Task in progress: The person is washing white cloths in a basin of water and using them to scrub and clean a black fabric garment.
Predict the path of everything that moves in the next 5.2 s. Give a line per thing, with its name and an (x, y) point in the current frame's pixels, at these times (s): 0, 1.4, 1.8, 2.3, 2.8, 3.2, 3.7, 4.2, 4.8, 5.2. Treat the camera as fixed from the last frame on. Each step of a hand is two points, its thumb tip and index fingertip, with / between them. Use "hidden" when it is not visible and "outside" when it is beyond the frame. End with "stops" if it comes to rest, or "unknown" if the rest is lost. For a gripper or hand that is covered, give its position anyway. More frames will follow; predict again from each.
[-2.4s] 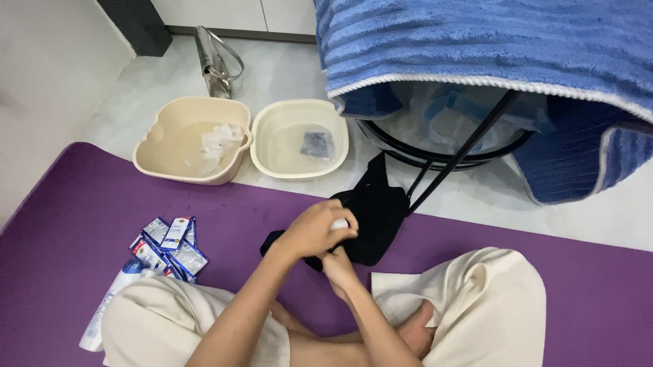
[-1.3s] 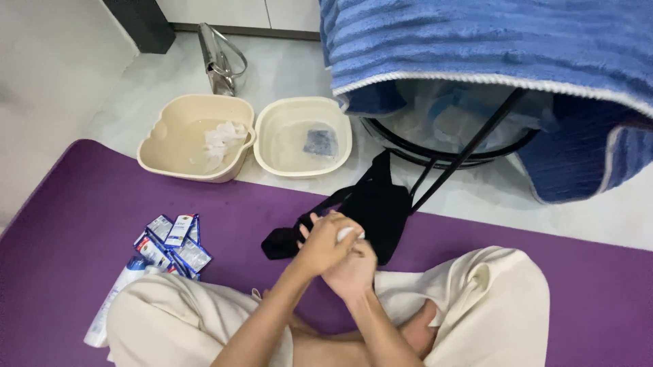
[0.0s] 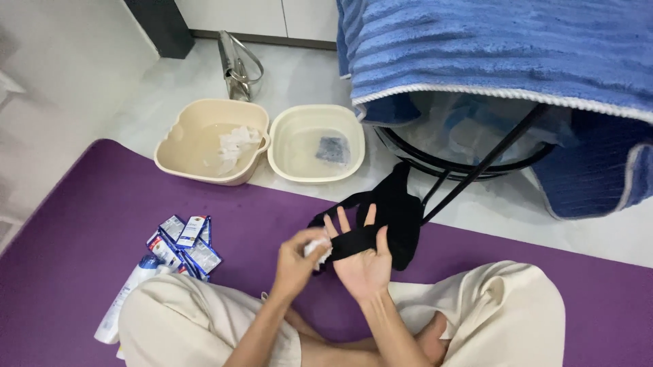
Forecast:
black fabric waist bag with strap: (382, 222) (378, 223) (381, 224) (385, 226) (370, 222) (372, 217) (365, 214) (366, 216) stops
crumpled white cloth: (318, 249) (325, 239) (288, 217) (351, 236) (387, 245) (338, 239) (349, 232) (351, 227) (345, 227) (326, 216)
left hand: (327, 247)/(327, 238) (324, 244)/(331, 236) (282, 211)/(282, 202) (318, 273)/(325, 215) (309, 241)/(307, 256) (327, 225)/(341, 249) (296, 202)/(328, 250) (320, 220)/(341, 255) (323, 226)/(323, 256) (320, 219)/(324, 244)
right hand: (387, 223)/(374, 203) (361, 232)/(353, 210) (382, 228)/(349, 212) (353, 251)/(345, 225) (396, 237)/(387, 230) (337, 251)/(343, 225) (351, 235)/(355, 212) (356, 235)/(355, 225) (345, 231)/(340, 231) (330, 239)/(327, 228)

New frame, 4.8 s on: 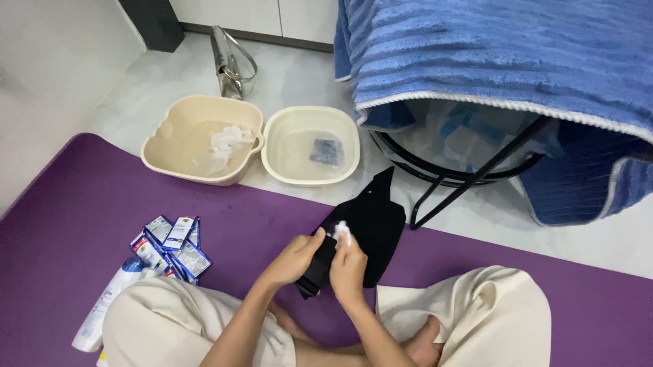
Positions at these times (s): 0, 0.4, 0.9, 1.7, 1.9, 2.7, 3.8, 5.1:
black fabric waist bag with strap: (367, 228) (365, 227) (354, 230) (355, 224) (359, 222) (362, 222) (341, 220) (339, 221)
crumpled white cloth: (342, 233) (322, 222) (362, 234) (354, 230) (332, 245) (341, 245) (366, 218) (363, 206)
left hand: (321, 233)/(320, 264) (318, 226)/(320, 251) (284, 212)/(292, 250) (290, 214)/(313, 221) (303, 227)/(316, 218) (322, 227)/(331, 223) (336, 262)/(316, 221) (341, 263)/(317, 220)
right hand: (342, 237)/(336, 237) (326, 246)/(322, 234) (372, 223)/(363, 222) (360, 222)/(366, 212) (339, 231)/(342, 235) (339, 226)/(341, 240) (367, 225)/(368, 222) (371, 208)/(371, 201)

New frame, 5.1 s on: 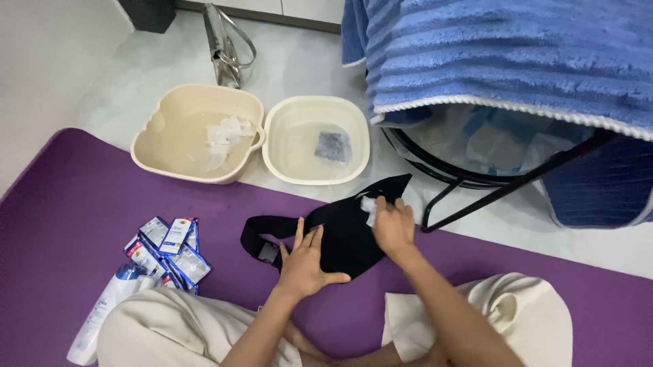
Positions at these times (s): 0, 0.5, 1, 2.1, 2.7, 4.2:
crumpled white cloth: (370, 210) (375, 207) (363, 222) (337, 250) (332, 270) (357, 214)
left hand: (349, 279)/(322, 228) (346, 281)/(321, 230) (345, 279)/(321, 229) (342, 280)/(314, 228) (334, 281)/(317, 228) (335, 280)/(316, 230)
right hand: (380, 213)/(379, 204) (392, 210)/(386, 198) (381, 235)/(381, 239) (339, 250)/(336, 254) (326, 269)/(327, 274) (369, 221)/(368, 217)

